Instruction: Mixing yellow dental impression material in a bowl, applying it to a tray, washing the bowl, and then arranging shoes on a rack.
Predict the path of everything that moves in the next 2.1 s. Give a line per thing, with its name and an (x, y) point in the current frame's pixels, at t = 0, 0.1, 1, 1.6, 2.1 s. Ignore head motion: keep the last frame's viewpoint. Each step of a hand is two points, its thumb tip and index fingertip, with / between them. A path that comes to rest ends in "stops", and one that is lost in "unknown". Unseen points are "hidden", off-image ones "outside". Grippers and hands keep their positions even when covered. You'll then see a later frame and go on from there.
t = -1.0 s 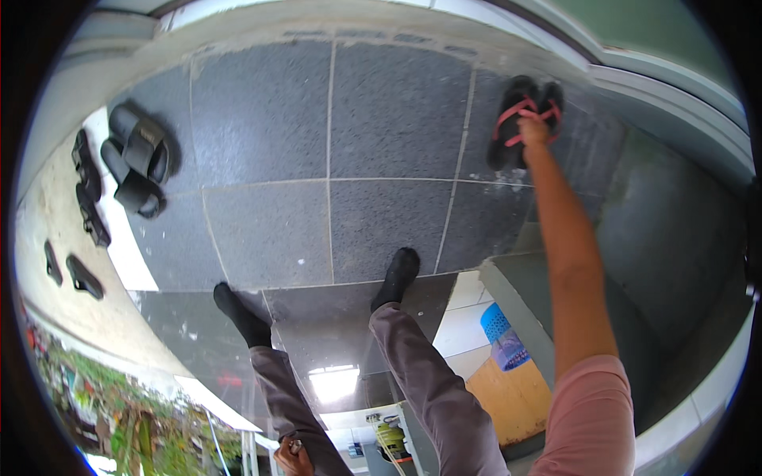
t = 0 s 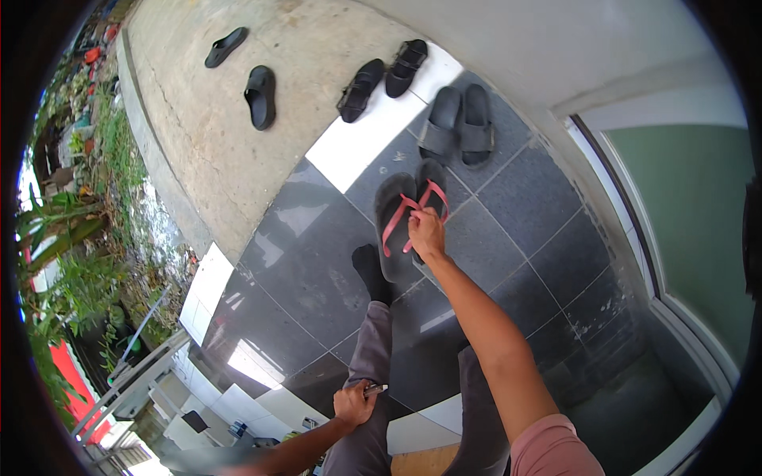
pair of black flip-flops with red straps: (412, 214) (381, 197) (320, 167) stops
small thin metal tool: (375, 390) (364, 384) (341, 384) (285, 404) (209, 354)
left hand: (375, 390)/(368, 387) (363, 386)/(357, 382) (337, 394)/(339, 386) (287, 414)/(296, 414) (207, 358)/(222, 369)
right hand: (415, 217)/(415, 212) (383, 201)/(386, 196) (504, 472)/(507, 454) (442, 423)/(454, 410) (277, 247)/(296, 247)

